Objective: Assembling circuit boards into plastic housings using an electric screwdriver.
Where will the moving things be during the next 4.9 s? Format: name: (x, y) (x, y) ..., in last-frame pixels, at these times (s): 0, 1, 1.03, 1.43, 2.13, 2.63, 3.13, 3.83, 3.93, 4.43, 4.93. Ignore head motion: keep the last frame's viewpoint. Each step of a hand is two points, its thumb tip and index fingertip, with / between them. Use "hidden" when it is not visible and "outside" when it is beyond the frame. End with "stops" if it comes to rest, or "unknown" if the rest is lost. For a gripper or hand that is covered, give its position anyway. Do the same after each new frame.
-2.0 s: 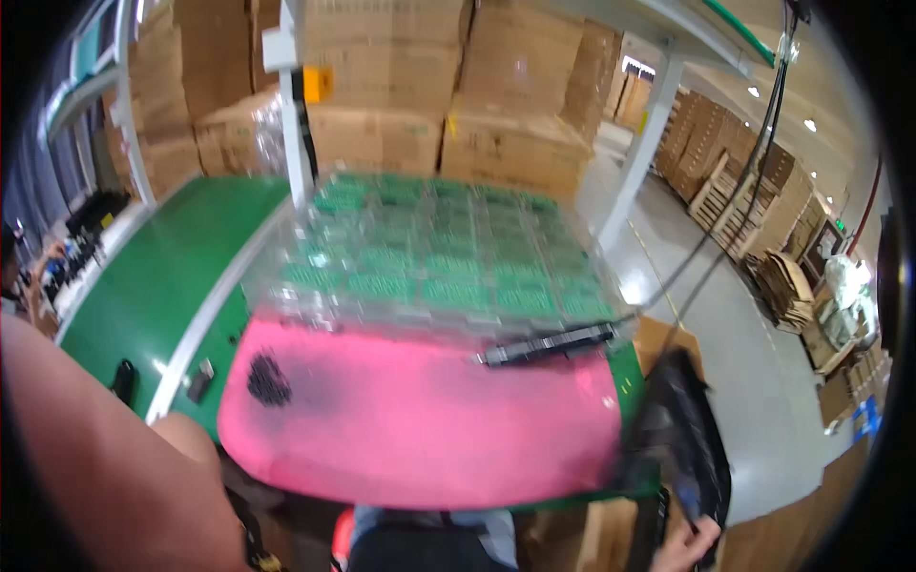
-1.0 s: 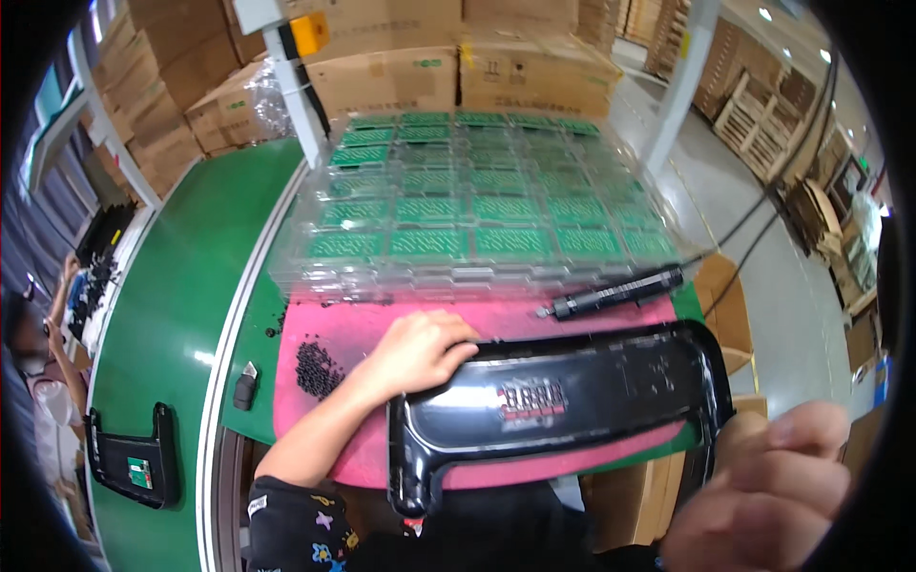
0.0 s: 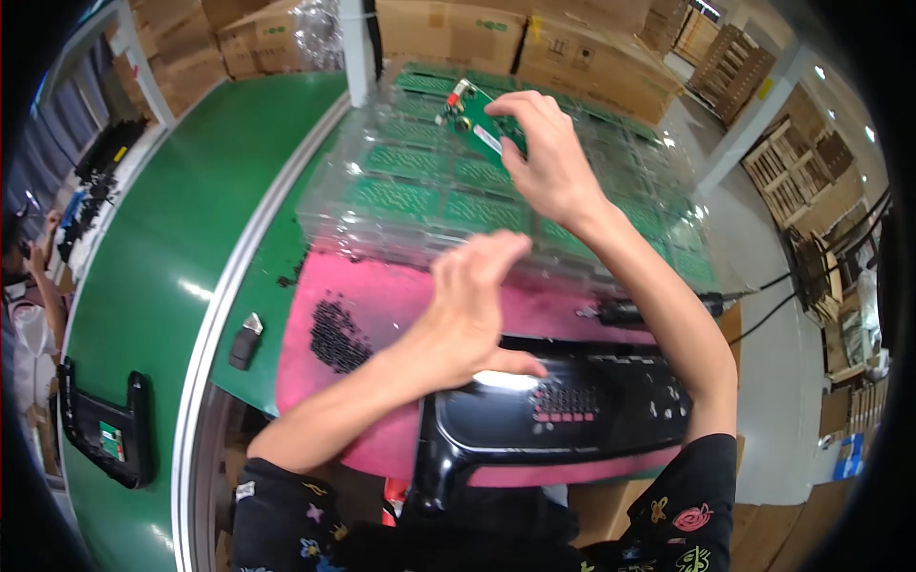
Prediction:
green circuit board: (484, 123) (592, 396) (588, 405) (571, 408) (564, 392) stops
black electric screwdriver: (651, 309) (651, 309) (651, 309) (651, 309) (651, 309) (651, 309) (651, 309) (670, 272) (675, 279) (697, 328) (698, 348)
left hand: (524, 330)/(522, 250) (522, 411)/(564, 350) (519, 424)/(561, 361) (508, 436)/(538, 383) (503, 421)/(533, 365) (520, 406)/(544, 349) (351, 252)/(331, 244) (348, 254)/(336, 240) (348, 253)/(336, 238) (348, 261)/(334, 248) (355, 269)/(340, 256)
right hand: (510, 142)/(493, 110) (642, 387)/(644, 372) (642, 397)/(641, 384) (599, 447)/(611, 391) (595, 423)/(602, 373) (601, 422)/(611, 366) (709, 319)/(724, 285) (683, 260)/(676, 233) (697, 269)/(687, 238) (753, 339)/(738, 282) (747, 359)/(735, 302)

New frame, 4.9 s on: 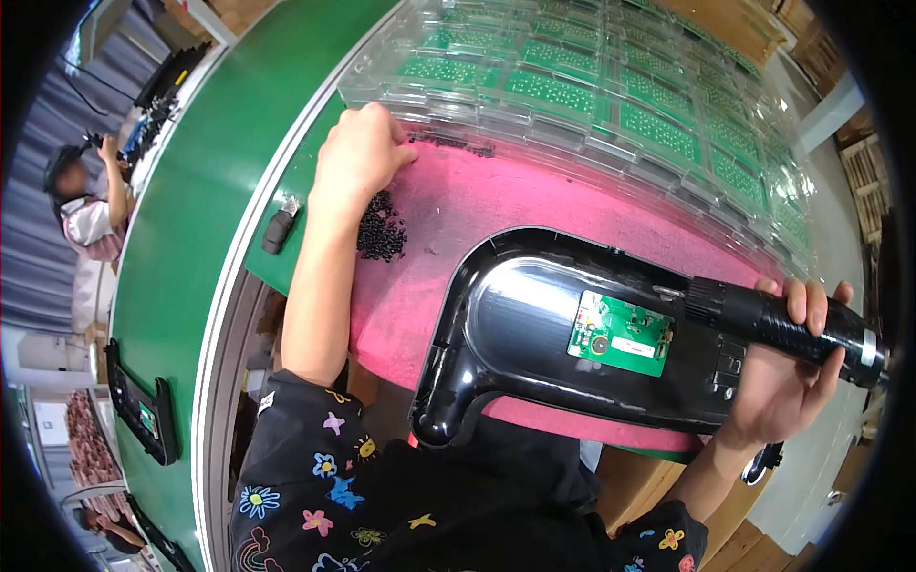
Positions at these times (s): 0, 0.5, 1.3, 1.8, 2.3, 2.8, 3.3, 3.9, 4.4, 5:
black electric screwdriver: (784, 326) (777, 327) (781, 328) (771, 369) (750, 368) (770, 357) (767, 345) (762, 319) (733, 351) (694, 316)
left hand: (408, 157)/(393, 143) (401, 143)/(391, 137) (397, 146)/(400, 140) (601, 328)/(601, 311) (592, 333)/(598, 310) (578, 297)/(597, 291) (538, 309)/(592, 316) (543, 307)/(587, 314) (605, 324)/(625, 308) (602, 277)/(611, 264)
right hand: (838, 361)/(839, 279) (831, 363)/(834, 282) (835, 380)/(842, 287) (827, 440)/(841, 372) (793, 464)/(817, 386) (812, 429)/(828, 357) (808, 381)/(816, 308) (777, 314)/(769, 259) (859, 423)/(865, 356) (773, 359)/(774, 279)

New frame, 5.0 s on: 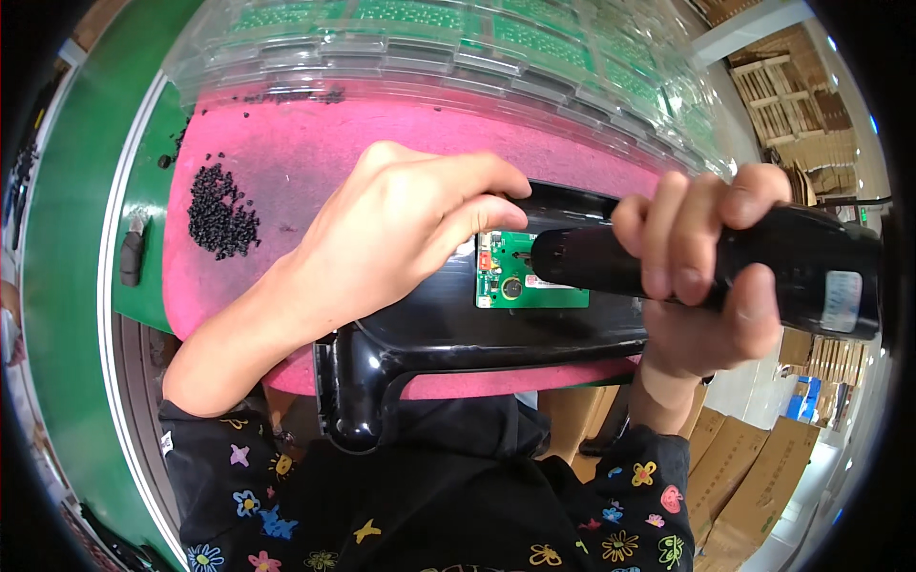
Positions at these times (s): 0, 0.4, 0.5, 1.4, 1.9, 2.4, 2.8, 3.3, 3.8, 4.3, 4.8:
black electric screwdriver: (706, 265) (687, 235) (684, 221) (707, 290) (709, 304) (701, 318) (686, 332) (670, 340) (709, 357) (739, 316) (736, 297)
left hand: (505, 213)/(512, 196) (472, 203)/(486, 193) (475, 200)/(496, 185) (498, 267)/(519, 245) (500, 269)/(524, 233) (488, 177)/(492, 180) (505, 206)/(501, 191) (478, 272)/(483, 251) (494, 309)/(508, 268) (439, 182)/(443, 114) (434, 179)/(455, 155)
right hand: (772, 293)/(746, 194) (697, 241)/(661, 166) (672, 225)/(641, 151) (836, 346)/(825, 260) (834, 374)/(828, 276) (762, 364)/(741, 250) (675, 447)/(685, 289) (645, 443)/(663, 291) (796, 465)/(829, 346) (769, 342)/(758, 269) (765, 319)/(732, 238)

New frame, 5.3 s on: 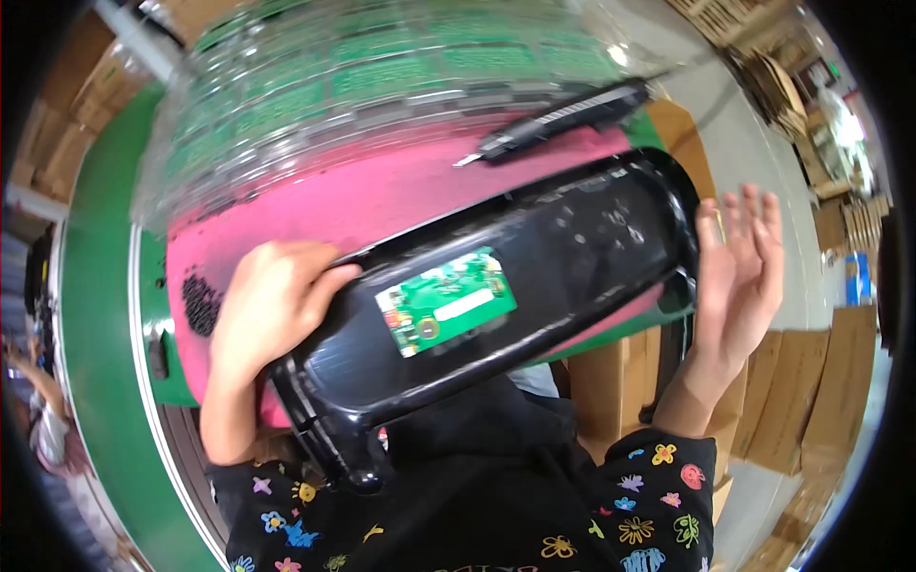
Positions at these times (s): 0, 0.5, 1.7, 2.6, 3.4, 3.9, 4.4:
black plastic housing: (487, 293) (123, 380) (114, 426) (123, 499) stops
green circuit board: (447, 300) hidden hidden hidden (124, 502) stops
black plastic housing: hidden (669, 340) (660, 344) (667, 353) (511, 300) (484, 326) (470, 283)
left hand: (346, 274)/(326, 273) (46, 418)/(44, 404) (60, 374)/(59, 352) (101, 342)/(106, 319) (403, 224)/(399, 172) (349, 331)/(355, 304) (364, 232)/(360, 217)
right hand: (766, 229)/(759, 181) (640, 355)/(658, 360) (610, 415)/(629, 407) (655, 361)/(650, 367) (692, 332)/(691, 325) (348, 82)/(333, 59) (280, 22)/(282, 2)

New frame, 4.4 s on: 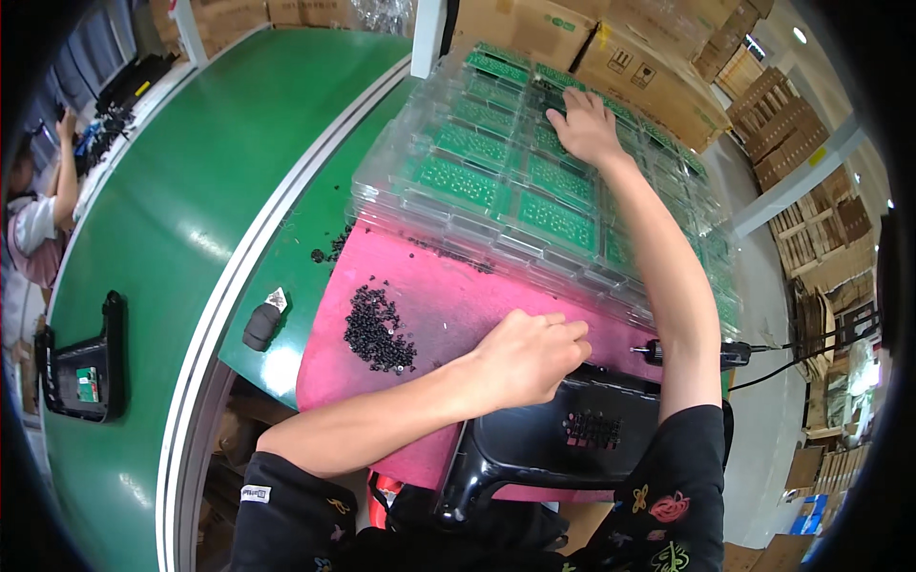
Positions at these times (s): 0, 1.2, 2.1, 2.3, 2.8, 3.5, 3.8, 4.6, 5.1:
black electric screwdriver: (694, 353) (694, 353) (694, 353) (694, 353) (694, 353) (694, 353) (694, 353) (707, 319) (716, 374)
green circuit board: (558, 100) (630, 419) (569, 490) (572, 480) (585, 429) stops
pinch of small black screws: hidden hidden hidden hidden hidden hidden hidden (362, 305) (622, 396)
left hand: (562, 364)/(568, 353) (579, 443)/(632, 378) (523, 519)/(551, 460) (529, 511)/(556, 451) (535, 454)/(569, 399) (543, 451)/(571, 400) (546, 411)/(564, 367) (354, 313)/(358, 296) (609, 399)/(622, 379)
right hand: (556, 114)/(563, 95) (641, 470)/(681, 404) (600, 515)/(615, 467) (602, 504)/(618, 455) (609, 456)/(631, 411) (610, 455)/(631, 408) (609, 471)/(651, 386) (732, 306)/(728, 288) (789, 367)/(762, 330)

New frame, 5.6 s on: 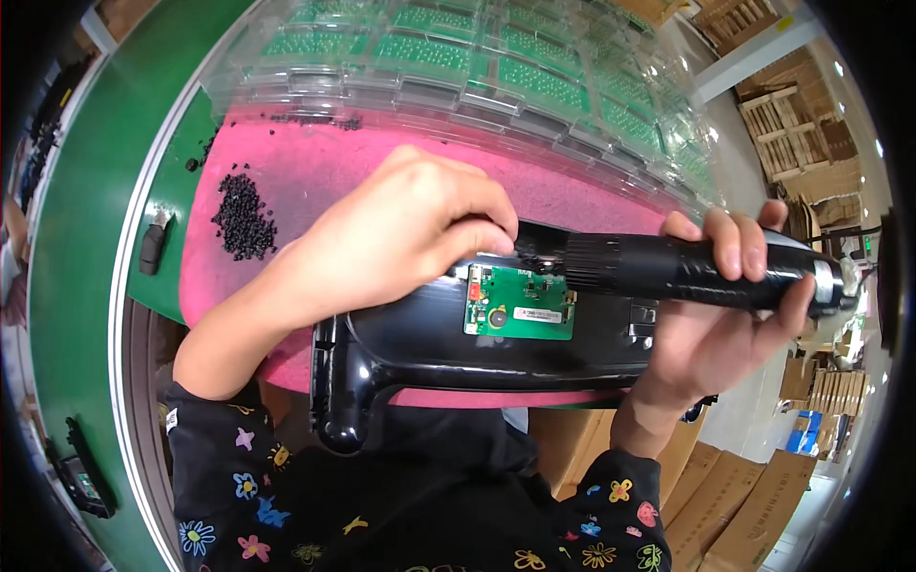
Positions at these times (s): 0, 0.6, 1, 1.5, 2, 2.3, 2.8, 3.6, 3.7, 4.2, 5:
black electric screwdriver: (701, 272) (700, 309) (716, 305) (690, 310) (701, 309) (702, 303) (691, 283) (693, 335) (692, 339) (673, 354) (634, 329)
pinch of small black screws: (535, 257) (536, 282) (588, 305) (548, 310) (584, 288) (585, 293) (574, 287) (554, 301) (552, 302) (541, 310) (495, 282)
left hand: (503, 238)/(502, 228) (507, 286)/(511, 264) (481, 263)/(496, 253) (508, 310)/(522, 297) (489, 277)/(506, 265) (449, 290)/(500, 282) (429, 297)/(484, 289) (513, 302)/(552, 280) (516, 310)/(552, 284) (508, 322)/(549, 294) (463, 258)/(475, 240)
right hand: (811, 290)/(777, 198) (807, 373)/(806, 251) (811, 320)/(770, 246) (807, 317)/(781, 273) (796, 353)/(775, 278) (782, 318)/(745, 249) (751, 296)/(700, 233) (790, 389)/(791, 327) (786, 395)/(791, 333) (765, 424)/(781, 360) (700, 416)/(698, 312)

